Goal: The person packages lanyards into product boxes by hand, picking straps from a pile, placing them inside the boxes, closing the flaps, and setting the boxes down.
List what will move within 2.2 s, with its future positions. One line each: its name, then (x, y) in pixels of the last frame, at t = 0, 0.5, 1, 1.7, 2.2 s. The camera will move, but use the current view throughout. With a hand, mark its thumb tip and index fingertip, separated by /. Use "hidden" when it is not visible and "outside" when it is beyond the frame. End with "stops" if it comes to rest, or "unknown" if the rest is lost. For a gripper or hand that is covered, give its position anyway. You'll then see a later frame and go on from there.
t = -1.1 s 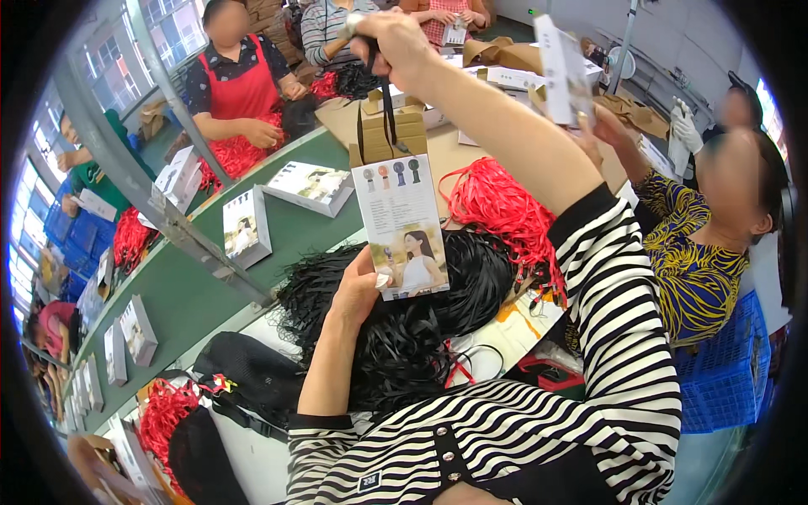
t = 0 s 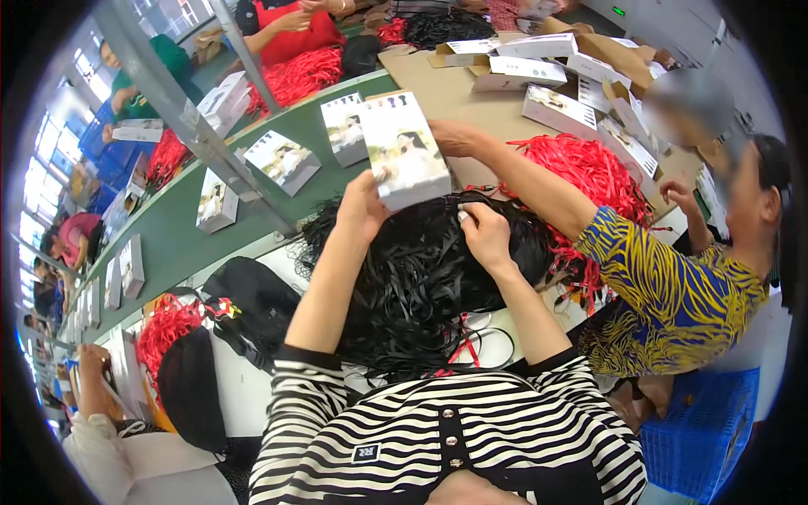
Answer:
white printed product box: (404, 149) (391, 105) (357, 131) stops
black lanyard strap: hidden hidden hidden (476, 120) (359, 145)
left hand: (380, 170)/(396, 162) (376, 105)/(380, 108) (432, 195)/(419, 202) outside/(469, 3) unknown
right hand: (466, 215)/(464, 207) (463, 225)/(460, 220) (462, 223)/(459, 217) (510, 115)/(508, 64) (426, 258)/(418, 261)

